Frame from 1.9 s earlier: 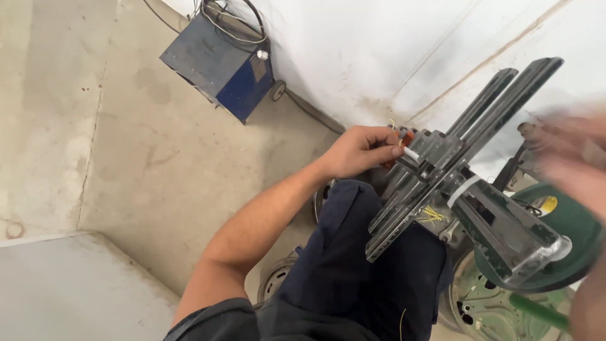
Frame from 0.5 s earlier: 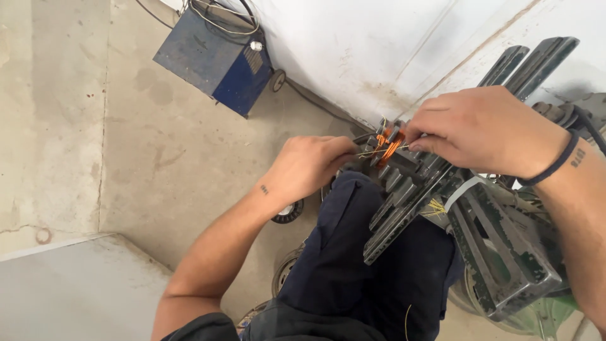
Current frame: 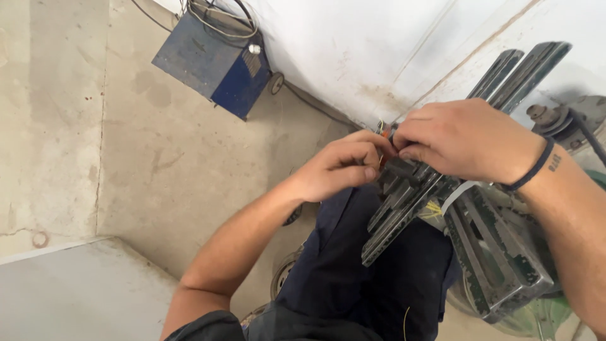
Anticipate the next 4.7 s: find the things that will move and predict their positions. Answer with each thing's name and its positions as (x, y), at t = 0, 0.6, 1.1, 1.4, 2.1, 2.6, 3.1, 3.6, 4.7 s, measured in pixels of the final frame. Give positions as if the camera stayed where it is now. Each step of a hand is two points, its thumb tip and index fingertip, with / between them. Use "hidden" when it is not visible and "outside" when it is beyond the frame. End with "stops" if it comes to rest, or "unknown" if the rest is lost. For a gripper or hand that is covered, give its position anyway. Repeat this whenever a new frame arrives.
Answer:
short yellow string: (382, 161) hidden hidden hidden hidden (385, 146) (388, 152) hidden (377, 151)
left hand: (376, 173)/(367, 179) (391, 169)/(392, 155) (382, 165)/(383, 161) (378, 157)/(380, 151) (377, 161)/(386, 158) (371, 180)/(376, 181) (377, 156)/(378, 153) (390, 163)/(381, 155) (364, 147)/(370, 147)
right hand: (408, 151)/(407, 151) (387, 165)/(401, 157) (385, 154)/(391, 146) (388, 161)/(399, 157) (394, 151)/(389, 147) (399, 124)/(414, 131) (407, 143)/(417, 146) (391, 162)/(400, 158) (398, 155)/(399, 157)

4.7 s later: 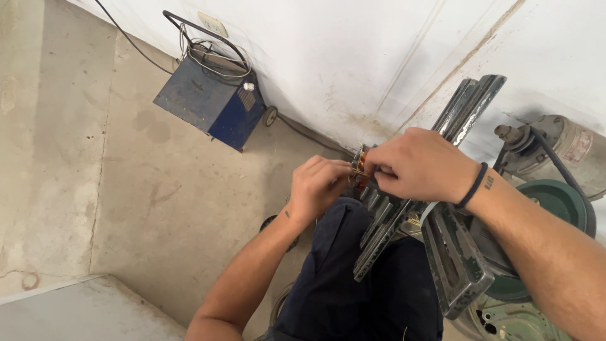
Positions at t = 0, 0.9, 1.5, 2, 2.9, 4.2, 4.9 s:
yellow string: (404, 332) (404, 332) (404, 332) (404, 332) (404, 332) hidden (386, 327)
left hand: (347, 169)/(352, 169) (351, 189)/(358, 189) (355, 190)/(361, 189) (357, 192)/(361, 196) (335, 244)/(341, 246) (353, 300)/(358, 280) (394, 297)/(392, 297)
right hand: (376, 175)/(378, 176) (370, 176)/(364, 166) (367, 178)/(363, 176) (372, 152)/(386, 159) outside (392, 335)/(395, 336) (385, 339)/(391, 335)

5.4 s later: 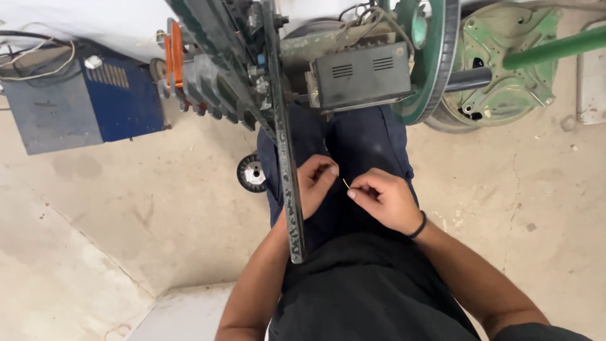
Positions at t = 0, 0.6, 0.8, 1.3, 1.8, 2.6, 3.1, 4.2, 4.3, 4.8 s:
yellow string: (346, 184) (319, 180) (311, 165) hidden hidden (354, 185) stops
small metal blade: hidden hidden hidden (345, 188) (348, 205) stops
left hand: (335, 166)/(338, 164) (301, 152)/(305, 156) (301, 150)/(306, 152) (355, 190)/(351, 165) (354, 182)/(354, 181) (351, 181)/(352, 192) (341, 174)/(346, 190) (348, 177)/(352, 185) (349, 179)/(351, 187) (351, 187)/(352, 175)
right hand: (350, 191)/(351, 188) (333, 206)/(333, 204) (345, 233)/(348, 231) (350, 174)/(355, 192) (357, 183)/(356, 184) (353, 175)/(358, 195) (357, 180)/(356, 172) (353, 187)/(350, 182) stops

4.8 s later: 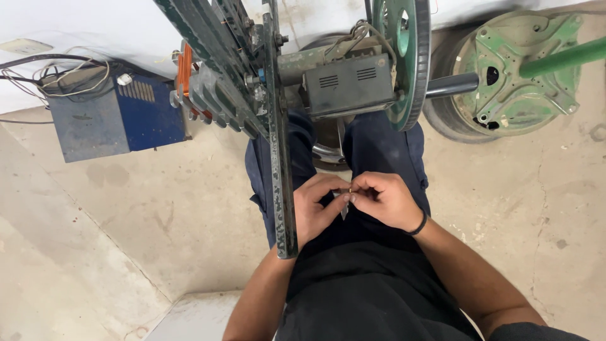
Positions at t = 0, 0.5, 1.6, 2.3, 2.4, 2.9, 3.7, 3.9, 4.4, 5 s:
yellow string: (350, 191) (347, 194) (352, 199) (354, 191) (357, 191) (394, 210) (370, 185) (366, 182) (369, 193) (391, 174)
left hand: (349, 193)/(350, 182) (345, 190)/(345, 190) (349, 195)/(349, 195) (346, 196)/(346, 198) (352, 204)/(351, 205) (390, 288)/(384, 286) (359, 198)/(358, 203) (336, 192)/(343, 203) (362, 198)/(368, 175) (331, 197)/(339, 194)
right hand: (351, 195)/(351, 192) (350, 195)/(348, 193) (353, 193)/(351, 193) (361, 182)/(357, 184) (362, 178)/(360, 182) (412, 138)/(413, 136) (393, 174)/(389, 170) (406, 169)/(402, 166) (371, 191)/(371, 186) (427, 166)/(427, 161)

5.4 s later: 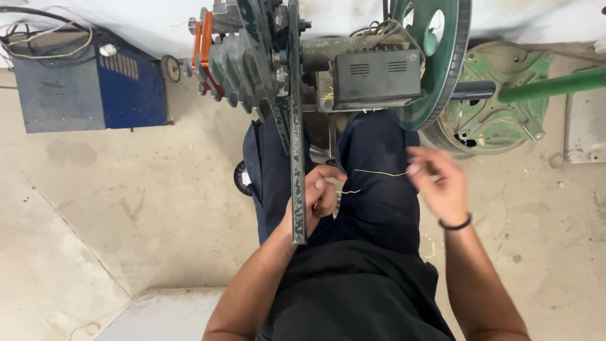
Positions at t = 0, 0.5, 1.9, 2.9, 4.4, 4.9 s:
metal coil-winding arms with copper coils: (270, 64) (270, 64) (299, 38) (241, 68) (272, 39) (272, 39)
short yellow string: (347, 192) (302, 202) (182, 79) hidden (181, 99) (183, 98)
small metal blade: (335, 207) (330, 191) (324, 197) hidden hidden hidden
left hand: (323, 181)/(344, 175) (284, 190)/(293, 179) (161, 83)/(172, 78) (195, 86)/(207, 91) (146, 68)/(216, 88) (148, 64)/(206, 96)
right hand: (411, 168)/(407, 154) (331, 206)/(328, 208) (335, 198)/(334, 192) (229, 155)/(228, 140) (187, 110)/(191, 93) (196, 90)/(214, 100)

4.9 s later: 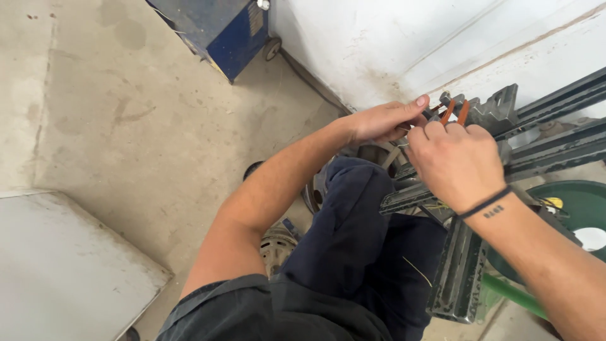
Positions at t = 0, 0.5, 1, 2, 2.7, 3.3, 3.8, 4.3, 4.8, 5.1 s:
short yellow string: (405, 130) (417, 132) (422, 136) (432, 143) (422, 152) (421, 148) (419, 145) (425, 134) (436, 145) (431, 146)
left hand: (426, 98)/(417, 141) (431, 100)/(425, 140) (386, 136)/(385, 140) (428, 166)/(438, 159) (418, 153)/(424, 153) (414, 151)/(427, 150) (414, 145)/(429, 145) (403, 115)/(406, 114) (424, 146)/(427, 131) (428, 155)/(427, 152)
right hand: (420, 133)/(427, 152) (437, 145)/(441, 168) (447, 154)/(468, 173) (430, 169)/(443, 170) (436, 144)/(449, 154) (430, 136)/(432, 130) (431, 149)/(442, 152) (447, 171)/(456, 175) (452, 158)/(462, 174) (440, 157)/(453, 170)

